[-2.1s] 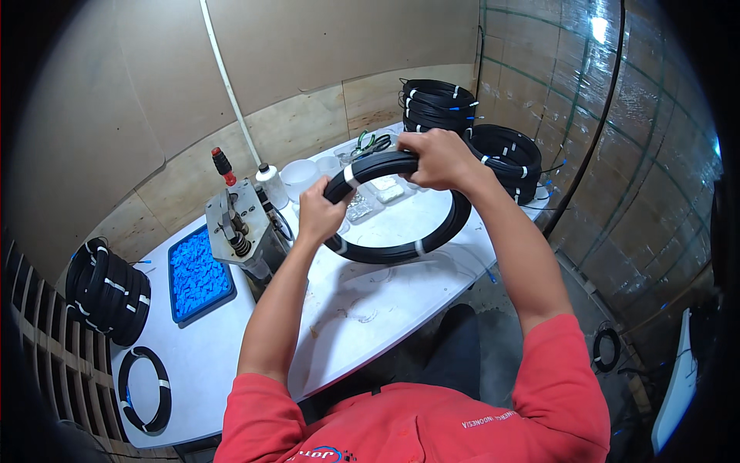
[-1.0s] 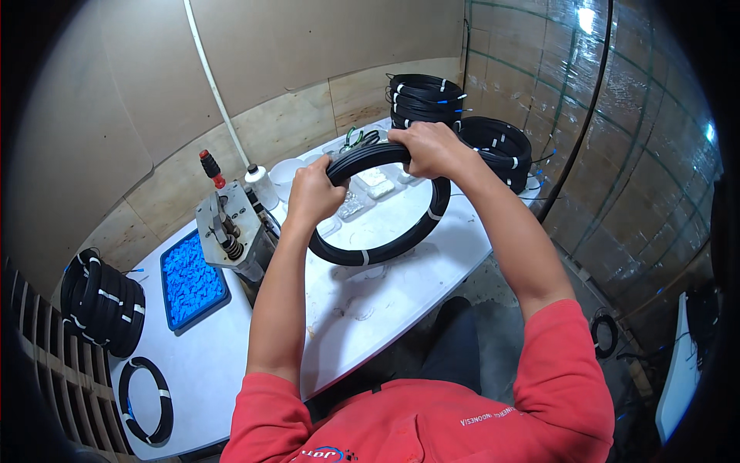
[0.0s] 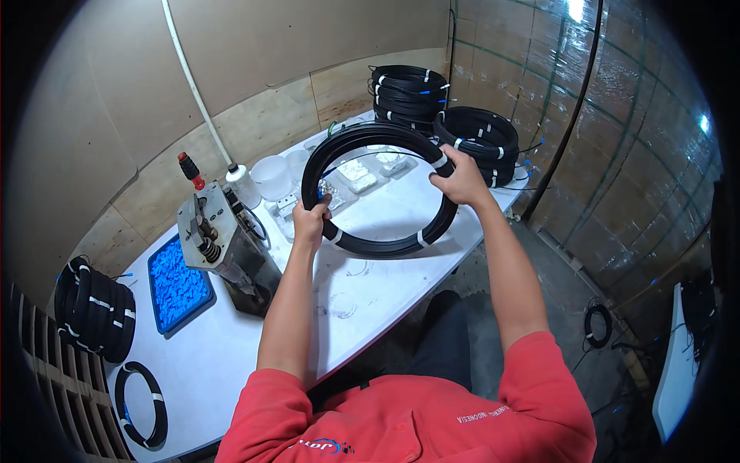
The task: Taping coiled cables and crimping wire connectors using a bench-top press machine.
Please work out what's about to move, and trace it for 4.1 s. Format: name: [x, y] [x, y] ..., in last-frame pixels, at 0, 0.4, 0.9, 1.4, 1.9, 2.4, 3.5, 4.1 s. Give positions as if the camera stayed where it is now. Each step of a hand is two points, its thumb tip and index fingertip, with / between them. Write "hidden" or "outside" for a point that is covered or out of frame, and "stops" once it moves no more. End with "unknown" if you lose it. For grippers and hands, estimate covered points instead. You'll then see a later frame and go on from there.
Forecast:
roll of white tape: hidden hidden hidden hidden hidden [434, 132] [404, 121] [404, 122]
left hand: [330, 198]/[324, 200] [329, 206]/[329, 202] [335, 194]/[306, 151] [363, 169]/[347, 149] [358, 171]/[348, 153] [356, 167]/[350, 150] [372, 164]/[364, 155] [373, 159]/[367, 149]
right hand: [432, 176]/[437, 163] [426, 174]/[426, 156] [429, 177]/[427, 156] [426, 165]/[426, 129] [427, 160]/[416, 128] [440, 164]/[428, 134] [411, 154]/[395, 129] [411, 152]/[396, 132]

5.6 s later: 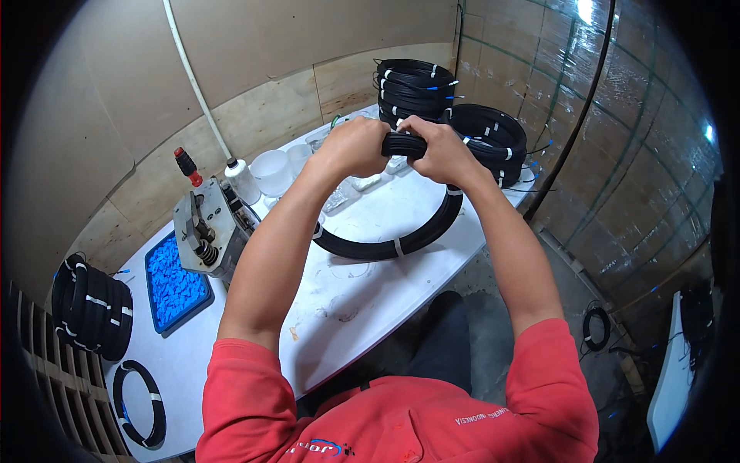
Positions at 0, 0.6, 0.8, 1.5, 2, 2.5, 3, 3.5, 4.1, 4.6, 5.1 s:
roll of white tape: [404, 124] [406, 125] [395, 126] [423, 115] [415, 126] [405, 137] [408, 145] [407, 168] [406, 186] [410, 188] [416, 167]
left hand: [378, 154]/[379, 149] [376, 160]/[374, 149] [381, 165]/[378, 149] [369, 157]/[364, 150] [377, 167]/[365, 149] [382, 167]/[372, 121] [383, 164]/[384, 127] [385, 157]/[380, 134] [384, 163]/[379, 138] [382, 161]/[377, 119] [382, 157]/[379, 113]
right hand: [414, 157]/[403, 131] [404, 152]/[394, 100] [407, 158]/[388, 116] [426, 113]/[423, 63] [402, 109]/[401, 98] [396, 122]/[397, 110] [397, 125]/[402, 115] [403, 159]/[402, 151] [402, 194]/[401, 171] [407, 178]/[406, 157] [413, 147]/[409, 133]

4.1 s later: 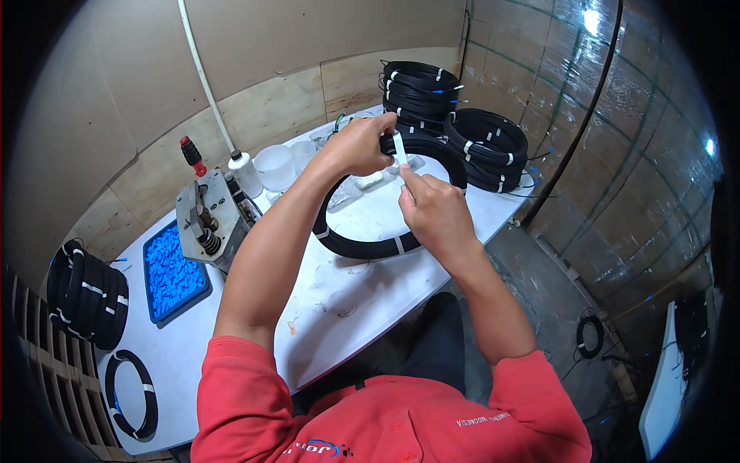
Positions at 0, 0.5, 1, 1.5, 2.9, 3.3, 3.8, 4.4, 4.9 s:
roll of white tape: [410, 185] [415, 186] [422, 166] [421, 170] [406, 186] [399, 186] [421, 204] [422, 182] [410, 206]
left hand: [389, 162]/[386, 137] [387, 159]/[384, 119] [387, 156]/[387, 113] [391, 154]/[393, 123] [395, 165]/[394, 134] [395, 168]/[386, 152] [395, 163]/[387, 143] [397, 162]/[394, 123] [394, 163]/[393, 127]
right hand: [406, 192]/[406, 170] [412, 177]/[412, 156] [421, 147]/[417, 133] [420, 153]/[415, 141] [402, 191]/[402, 171] [398, 194]/[399, 179] [418, 201]/[426, 186] [412, 173]/[417, 160] [407, 194]/[410, 183]

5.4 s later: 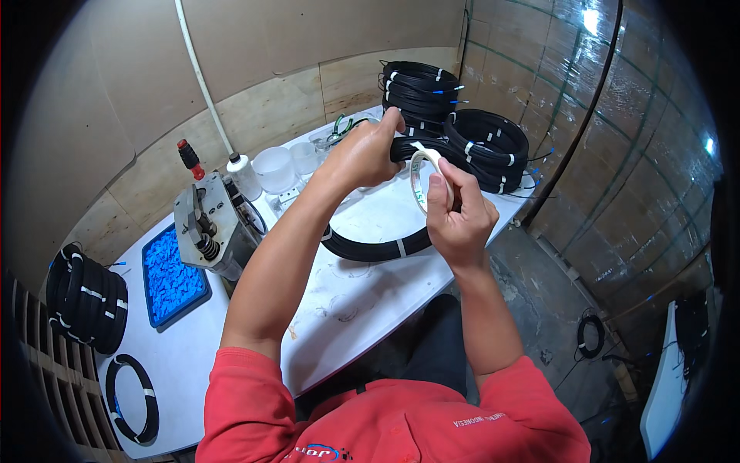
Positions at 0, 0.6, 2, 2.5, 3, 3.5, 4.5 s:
roll of white tape: [430, 181] [435, 155] [415, 192] [425, 194] [401, 191] [401, 119] [416, 184]
left hand: [400, 165]/[396, 128] [403, 163]/[401, 129] [411, 168]/[406, 144] [410, 167]/[403, 143] [407, 171]/[401, 145] [405, 165]/[390, 136] [398, 156]/[401, 137]
right hand: [433, 178]/[442, 165] [438, 123]/[439, 121] [403, 193]/[407, 176] [412, 134]/[407, 140] [402, 147]/[391, 153] [400, 124]/[398, 107] [418, 207]/[427, 190]

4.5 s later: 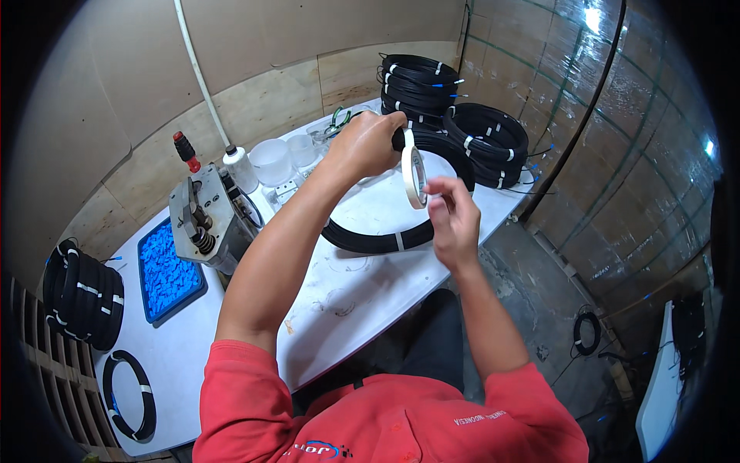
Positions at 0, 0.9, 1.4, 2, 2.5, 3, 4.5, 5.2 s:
black cable coil with white tape bands: [395, 191] [393, 191] [393, 192] [392, 192] [387, 192] [392, 190] [387, 195] [394, 222]
roll of white tape: [414, 177] [407, 192] [405, 193] [402, 187] [406, 177] [420, 182] [438, 86] [388, 142]
left hand: [395, 149]/[398, 129] [389, 151]/[388, 134] [390, 156]/[390, 135] [389, 157]/[388, 137] [389, 155]/[388, 135] [416, 159]/[391, 138] [382, 168]/[368, 154] [402, 242]/[380, 217]
right hand: [416, 201]/[425, 183] [403, 152]/[399, 162] [400, 155]/[397, 169] [398, 156]/[397, 169] [396, 156]/[398, 166] [415, 175]/[432, 152] [449, 102]/[441, 102] [388, 155]/[387, 156]

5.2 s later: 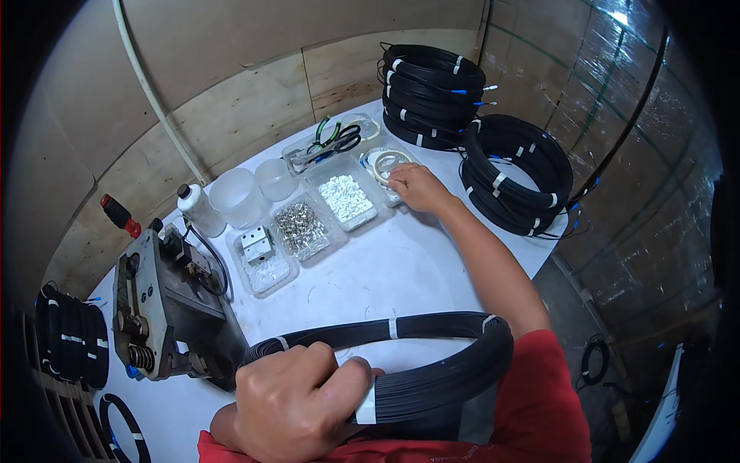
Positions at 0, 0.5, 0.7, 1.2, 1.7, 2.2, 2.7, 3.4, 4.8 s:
black cable coil with white tape bands: [376, 370] [379, 342] [382, 309] [362, 280] [374, 292] [378, 283] [372, 277] [369, 292] [372, 298]
left hand: [386, 396]/[352, 372] [348, 347]/[341, 332] [348, 284]/[342, 267] [352, 250]/[334, 225] [370, 249]/[363, 216] [329, 252]/[311, 229] [312, 257]/[293, 231] [334, 262]/[315, 229] [336, 272]/[323, 236]
right hand: [391, 183]/[391, 184] [396, 177]/[396, 173] [410, 184]/[404, 193] [432, 261]/[444, 205] [423, 240]/[411, 191] [429, 255]/[420, 212] [427, 245]/[411, 190] [430, 265]/[438, 213] [396, 275]/[339, 209]

